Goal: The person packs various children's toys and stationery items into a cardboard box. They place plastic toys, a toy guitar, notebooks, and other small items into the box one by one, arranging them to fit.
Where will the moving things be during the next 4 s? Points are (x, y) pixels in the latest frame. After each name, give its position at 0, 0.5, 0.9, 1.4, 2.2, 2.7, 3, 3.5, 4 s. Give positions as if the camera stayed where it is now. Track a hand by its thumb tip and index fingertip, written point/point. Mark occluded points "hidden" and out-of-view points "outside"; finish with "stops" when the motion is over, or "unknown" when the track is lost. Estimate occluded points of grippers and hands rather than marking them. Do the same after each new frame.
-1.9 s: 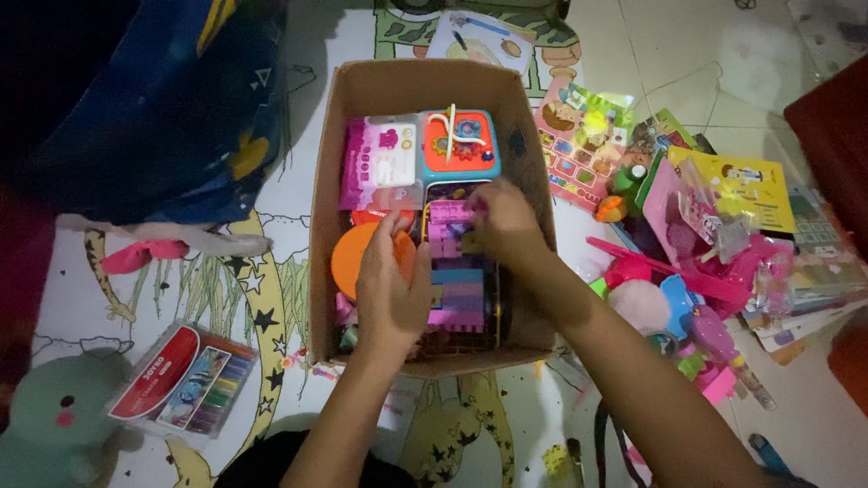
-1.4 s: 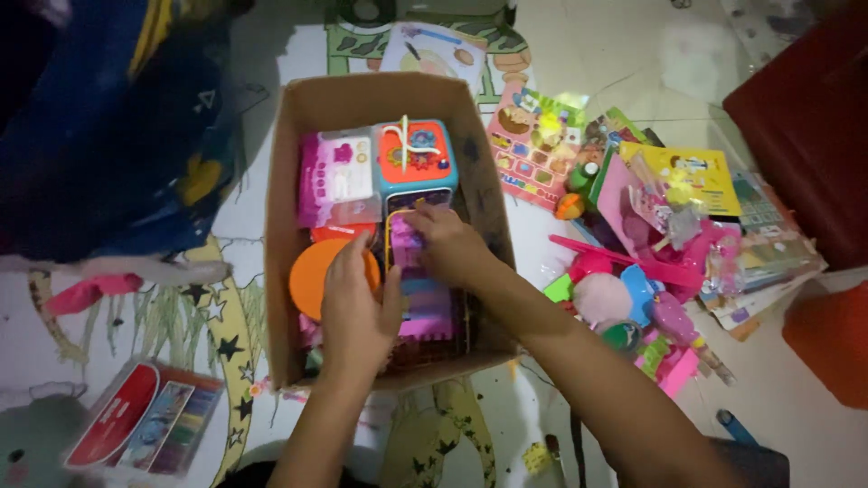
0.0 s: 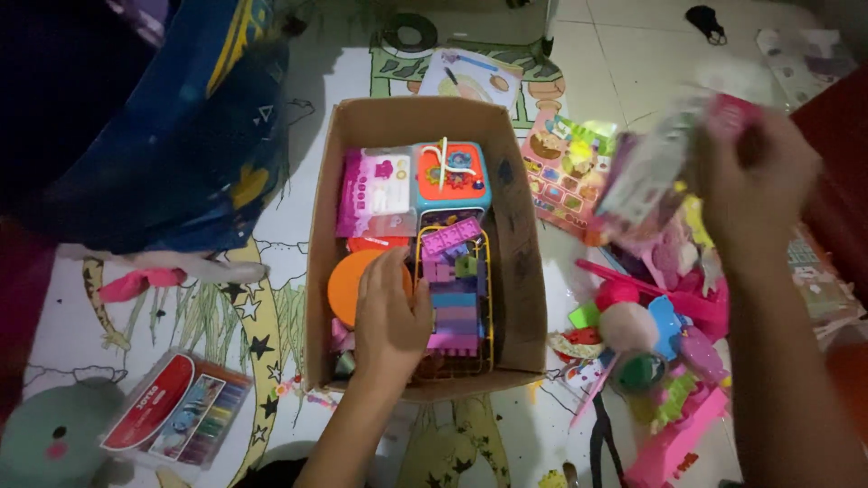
flat pink and white packet: (660, 165) (507, 198) (505, 186) (501, 171) stops
clear bag with white-topped pink pen: (707, 258) (707, 258) (707, 258) (638, 197) (501, 77) (413, 168) (414, 166) (435, 168) (435, 168)
right hand: (712, 111)/(711, 131) (502, 138)/(510, 126) (476, 173)/(481, 168) (626, 181)/(683, 137) (550, 69)/(554, 71) (470, 156)/(467, 156) (455, 169)/(456, 185) (648, 203)/(671, 194) (695, 252)/(711, 266)

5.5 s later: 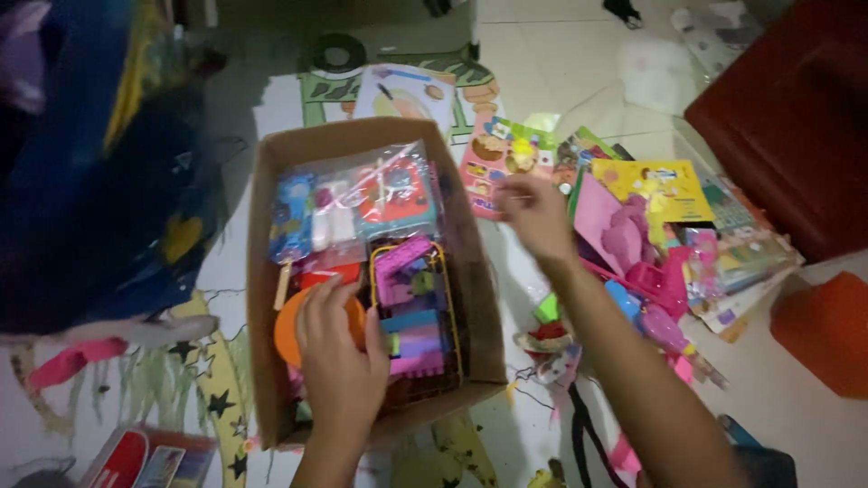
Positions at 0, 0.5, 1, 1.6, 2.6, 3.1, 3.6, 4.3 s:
fuzzy pink headband with ears: (627, 233) (634, 223) (525, 132) (344, 333) (335, 298) (311, 331) stops
pink spiral notebook: (597, 216) (597, 216) (597, 216) (597, 216) (597, 216) (605, 209) (620, 196) (596, 193)
left hand: (373, 318)/(356, 286) (349, 304)/(339, 282) (280, 306)/(269, 280) (251, 322)/(241, 295) (343, 325)/(308, 289) (376, 327)/(334, 284) stops
right hand: (497, 198)/(493, 184) (608, 247)/(612, 255) (551, 197)/(544, 179) (393, 412)/(352, 383) (358, 421)/(354, 421) (572, 241)/(604, 214) (633, 212)/(641, 212) (581, 244)/(604, 221)

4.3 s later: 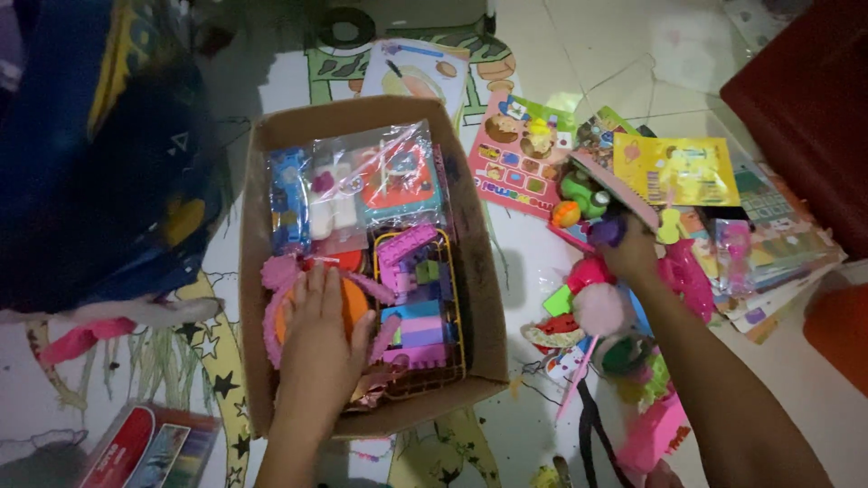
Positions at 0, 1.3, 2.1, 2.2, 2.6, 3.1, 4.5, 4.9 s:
purple plastic ball: (606, 232) (471, 336) stops
open cardboard box: (370, 266) (395, 331) (392, 354) stops
floral fabric hair band: (548, 338) (535, 349) hidden hidden hidden (435, 462) (418, 460) (418, 460)
pink pom-pom pen: (601, 309) (601, 309) (598, 325) (590, 318) (598, 283) (361, 283) (278, 274) (278, 274)
hot pink toy cup: (589, 275) (589, 275) (589, 275) (589, 275) (589, 275) (589, 275) (565, 292) (515, 352)
left hand: (369, 316)/(331, 272) (553, 473)/(540, 481) (473, 450)/(465, 420) (472, 448)/(465, 420) (482, 442)/(461, 404) (381, 361)/(363, 322) (378, 334)/(374, 308) (388, 337)/(387, 318)
right hand: (596, 242)/(622, 219) (561, 364)/(556, 350) (577, 377)/(586, 384) (560, 389)/(565, 387) (608, 388)/(593, 399) (445, 458)/(428, 441) (567, 302)/(577, 281) (554, 366)/(552, 359)

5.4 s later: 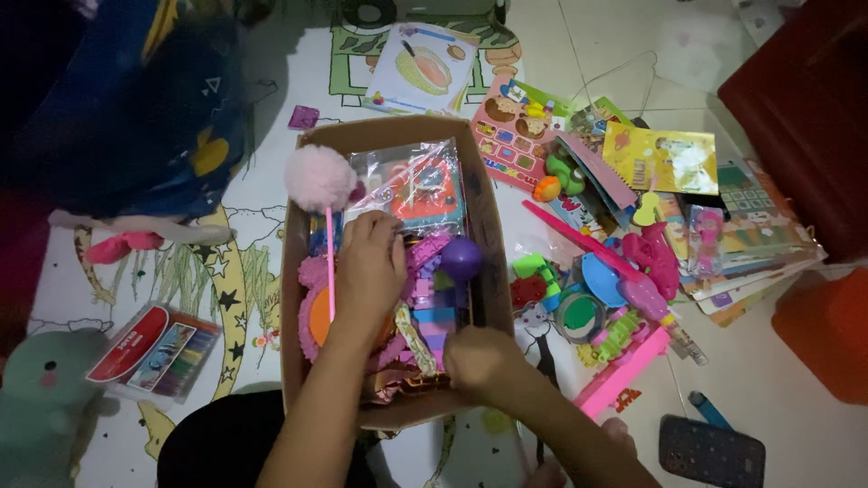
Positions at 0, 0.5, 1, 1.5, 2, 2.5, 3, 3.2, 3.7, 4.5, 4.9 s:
hot pink toy cup: (476, 311) (462, 359) stops
red strawberry-shaped toy: (526, 290) (526, 290) (512, 285) (491, 278) (474, 313) stops
small dark blue toy: hidden hidden hidden hidden hidden (534, 277) (542, 274) (543, 271) (447, 317) hidden hidden
right hand: (455, 377)/(460, 371) (531, 273)/(531, 257) (518, 295)/(520, 293) (503, 275)/(499, 270) (478, 306)/(460, 295) (526, 291)/(542, 264) (531, 286)/(551, 274) (542, 278)/(553, 270) (445, 341)/(442, 313) (529, 298)/(546, 270) (506, 302)/(528, 281)

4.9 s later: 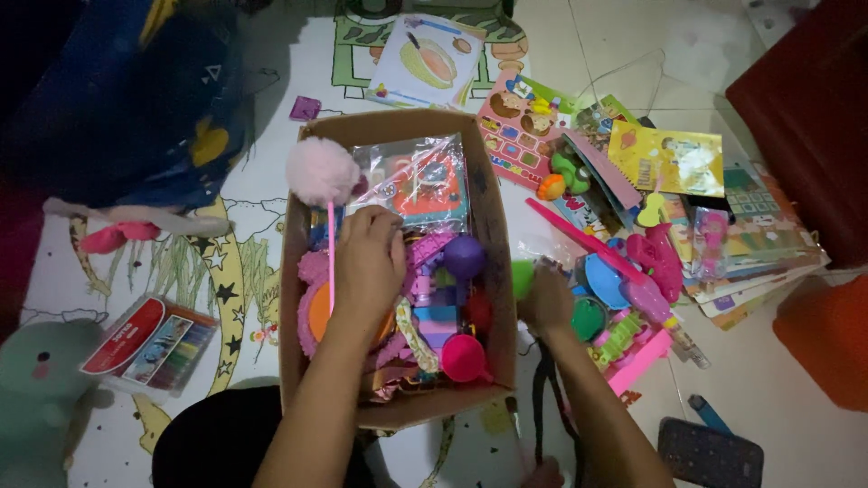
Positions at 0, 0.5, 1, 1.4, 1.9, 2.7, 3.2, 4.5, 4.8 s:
lime green square toy: (522, 279) (558, 202) (426, 269) (410, 257) stops
small clear packet of trinkets: hidden (547, 272) (547, 272) (547, 272) (543, 270) (447, 320) (436, 381) stops
clear tape roll: (585, 319) (585, 319) (585, 319) (585, 319) (585, 319) (585, 319) (585, 319) (578, 334) (585, 270)
left hand: (400, 236)/(402, 228) (394, 234)/(396, 224) (379, 233)/(384, 218) (377, 235)/(384, 221) stops
right hand: (507, 300)/(530, 279) (557, 226)/(563, 205) (433, 267)/(431, 249) (456, 235)/(460, 206) (530, 287)/(551, 260) (465, 336)/(476, 323) (502, 313)/(500, 296) (600, 319)/(591, 314) (615, 273)/(612, 278)

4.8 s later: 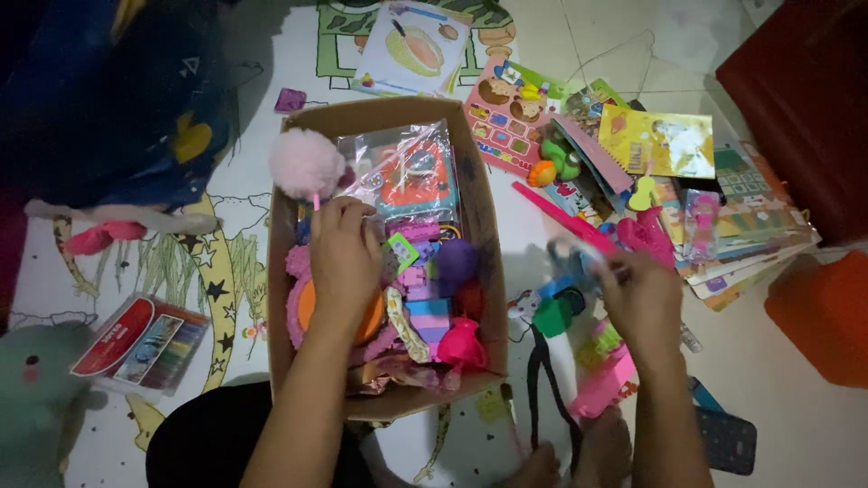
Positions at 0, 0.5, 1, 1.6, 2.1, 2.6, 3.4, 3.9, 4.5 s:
clear tape roll: (575, 259) (441, 259) (414, 276) stops
dark green plastic shape: (552, 316) hidden hidden (548, 324) (547, 327) (539, 224) (416, 239) stops
long pink plastic ruler: (571, 221) (571, 221) (571, 221) (571, 221) (571, 221) (571, 221) (571, 221) (569, 220) (493, 220)
right hand: (605, 261)/(602, 266) (460, 253)/(472, 238) (467, 231)/(470, 213) (554, 322)/(563, 294) (546, 323)/(562, 310) (560, 228)/(568, 225) (511, 205)/(519, 185) (597, 244)/(593, 247) (506, 239)/(507, 248)

